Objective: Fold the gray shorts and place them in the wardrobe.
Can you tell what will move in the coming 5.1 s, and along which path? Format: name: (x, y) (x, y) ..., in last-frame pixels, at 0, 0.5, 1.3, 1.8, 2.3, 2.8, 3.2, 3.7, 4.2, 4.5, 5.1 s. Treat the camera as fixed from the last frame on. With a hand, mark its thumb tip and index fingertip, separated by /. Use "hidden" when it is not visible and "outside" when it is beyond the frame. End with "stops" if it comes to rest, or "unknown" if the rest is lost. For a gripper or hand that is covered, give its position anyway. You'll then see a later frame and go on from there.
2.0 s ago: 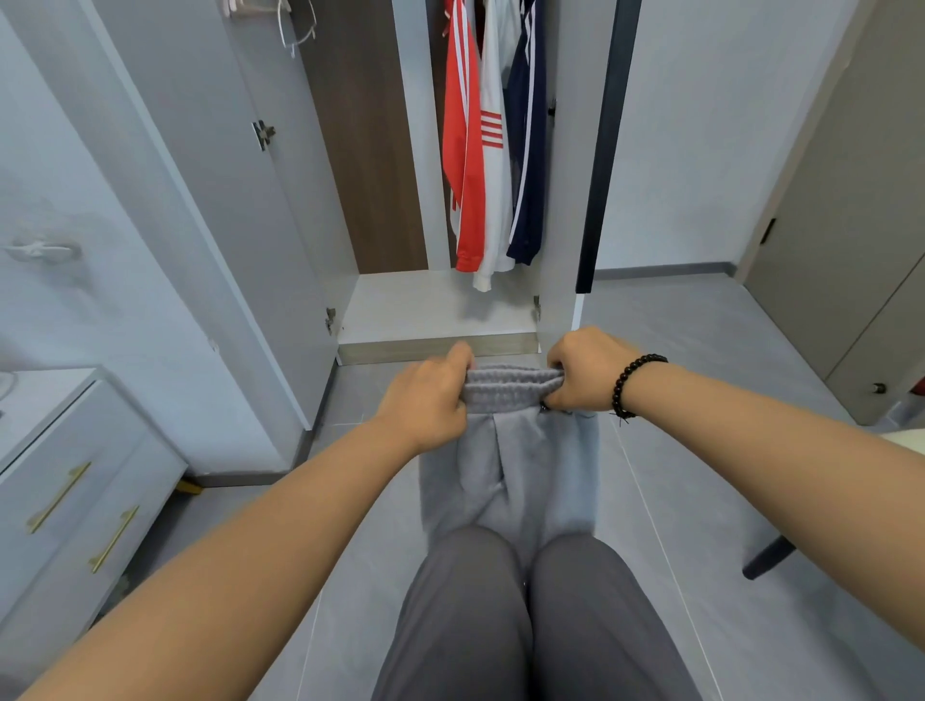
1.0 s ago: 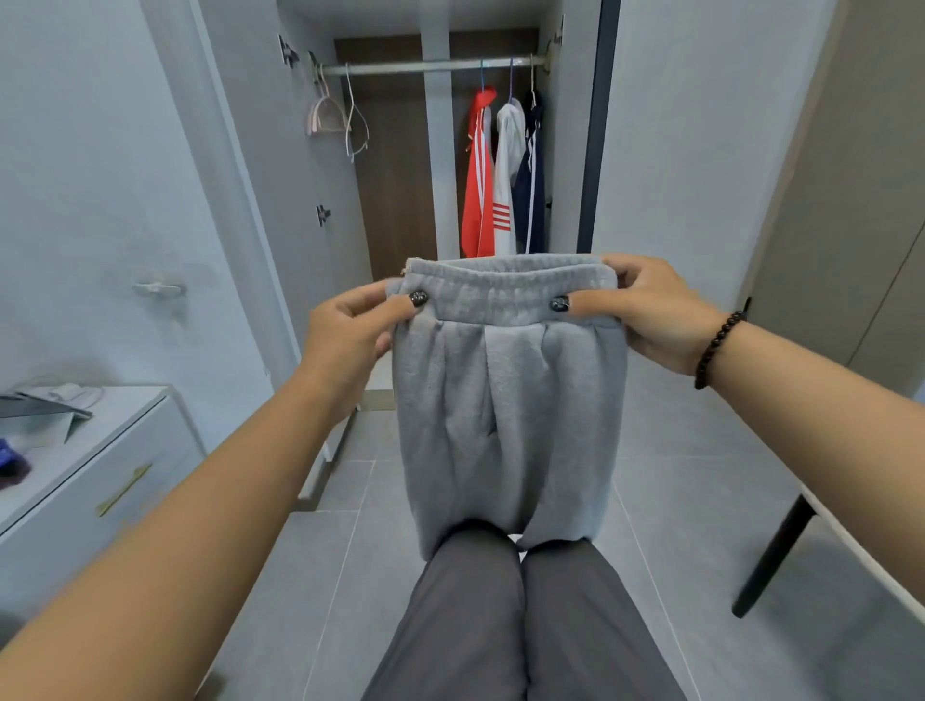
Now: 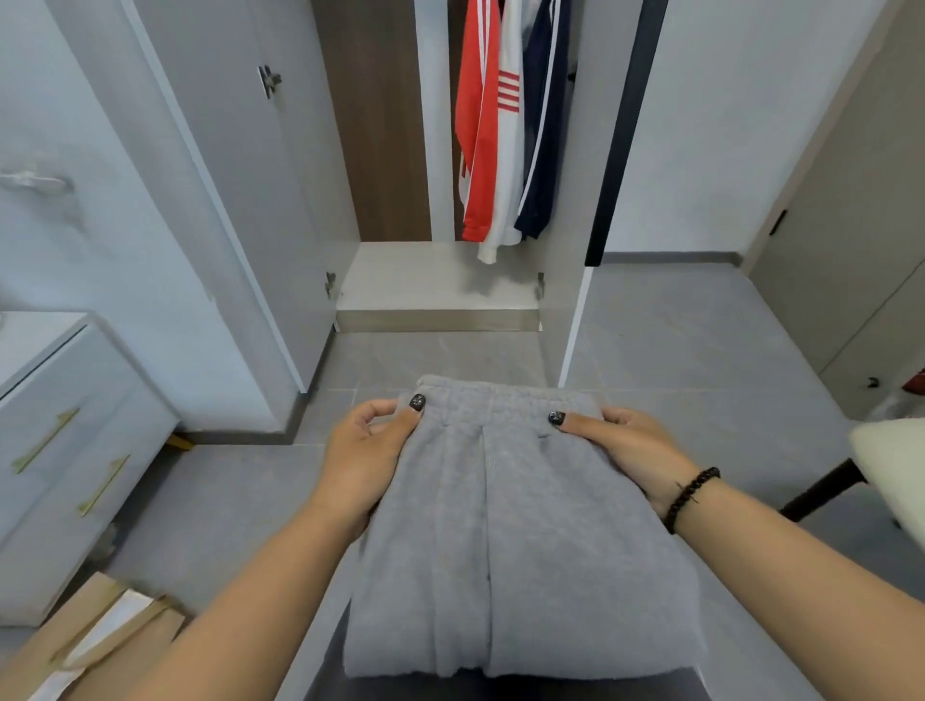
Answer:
gray shorts: (513, 535) (472, 532) (471, 562) (470, 563) (480, 544) (535, 498) (546, 442) (496, 230) outside outside outside
left hand: (423, 400)/(417, 409) (384, 423)/(385, 455) (367, 502)/(361, 535) (367, 514)/(346, 543) (414, 469)/(383, 490) (446, 468)/(455, 444) (506, 431)/(501, 457) (433, 226)/(436, 276) outside outside outside
right hand: (552, 425)/(549, 424) (506, 429)/(510, 445) (524, 493)/(530, 515) (527, 527)/(538, 537) (511, 485)/(534, 503) (578, 450)/(564, 415) (578, 380)/(551, 376) (538, 165)/(506, 208) outside outside outside

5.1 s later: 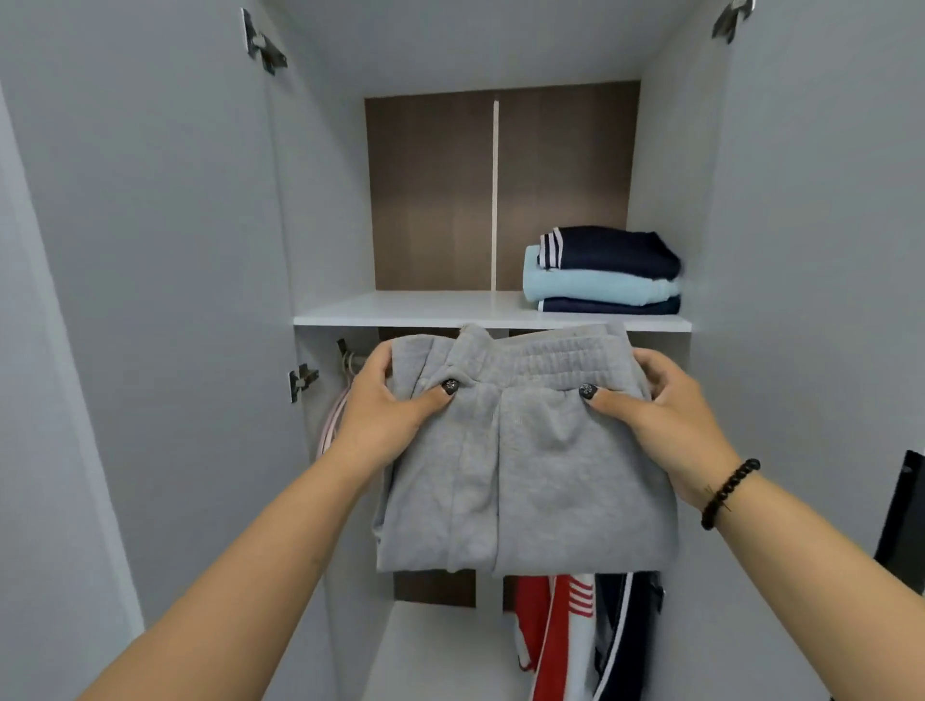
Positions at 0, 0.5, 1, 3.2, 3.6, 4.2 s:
gray shorts: (523, 455) (514, 334) (534, 259) (607, 255) (587, 238) (576, 236)
left hand: (454, 386)/(428, 345) (470, 285)/(455, 260) (489, 211)/(481, 203) (573, 236)/(564, 231) (548, 226)/(518, 212) (377, 260)/(370, 237)
right hand: (585, 392)/(598, 355) (566, 292)/(578, 267) (571, 211)/(577, 195) (620, 241)/(624, 242) (614, 215)/(610, 228) (506, 229)/(504, 239)

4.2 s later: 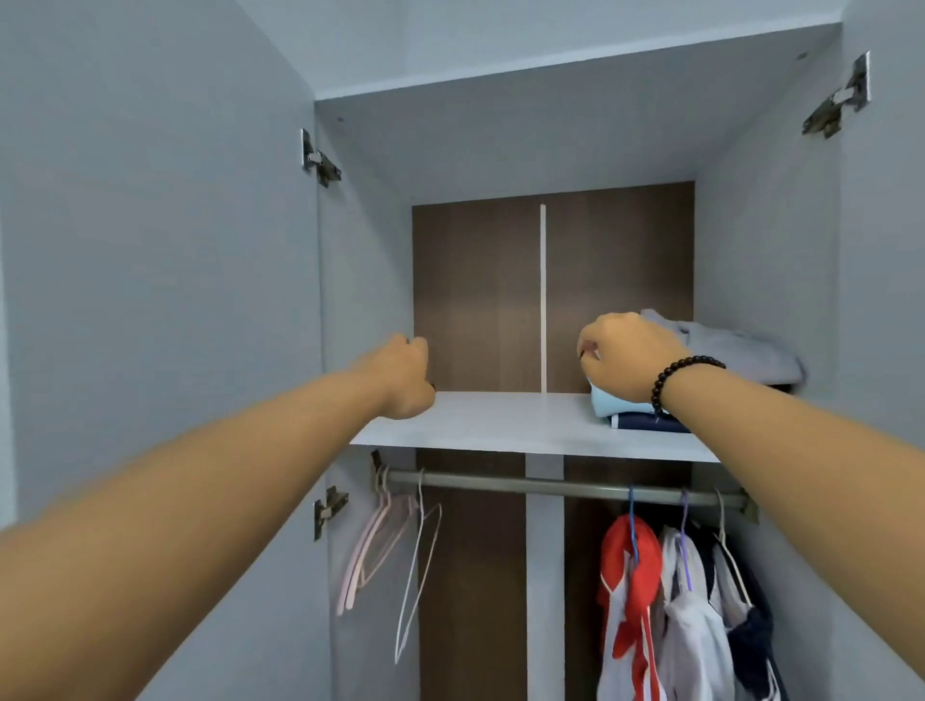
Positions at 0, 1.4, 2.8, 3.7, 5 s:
plain white wardrobe door: (159, 361) (144, 507) (389, 476) (409, 431) (395, 426)
left hand: (425, 384)/(417, 354) (22, 584)/outside (484, 536)/(376, 423) (551, 498)/(477, 428) (555, 479)/(489, 424)
right hand: (589, 348)/(585, 358) (83, 423)/outside (468, 391)/(483, 318) (520, 385)/(521, 358) (525, 381)/(527, 362)

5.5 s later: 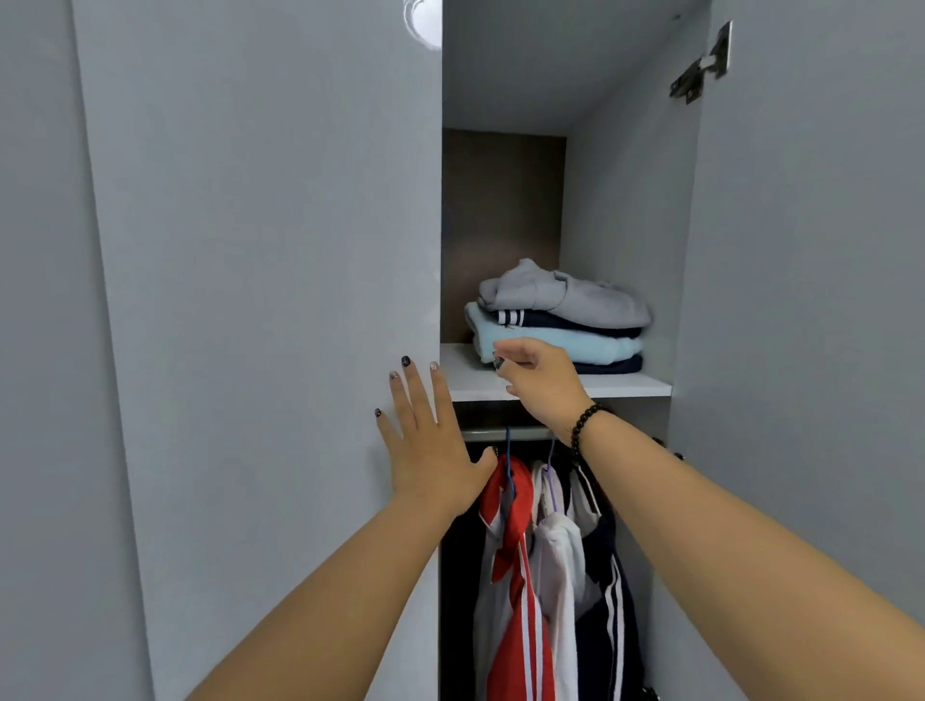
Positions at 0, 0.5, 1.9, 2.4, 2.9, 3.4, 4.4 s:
plain white wardrobe door: (275, 390) (410, 451) stops
white wardrobe door with black handle: (809, 376) (809, 376) (761, 453) (651, 432) (594, 411) (583, 427) (583, 425)
left hand: (498, 440)/(429, 363) (806, 533)/(670, 431) outside outside/(738, 604) (516, 590)/(467, 536) (472, 553)/(431, 521) (454, 563)/(403, 525)
right hand: (503, 366)/(491, 348) (839, 349)/(808, 321) outside (804, 427)/(791, 337) (502, 395)/(555, 326) (454, 381)/(503, 325) (469, 375)/(484, 329)

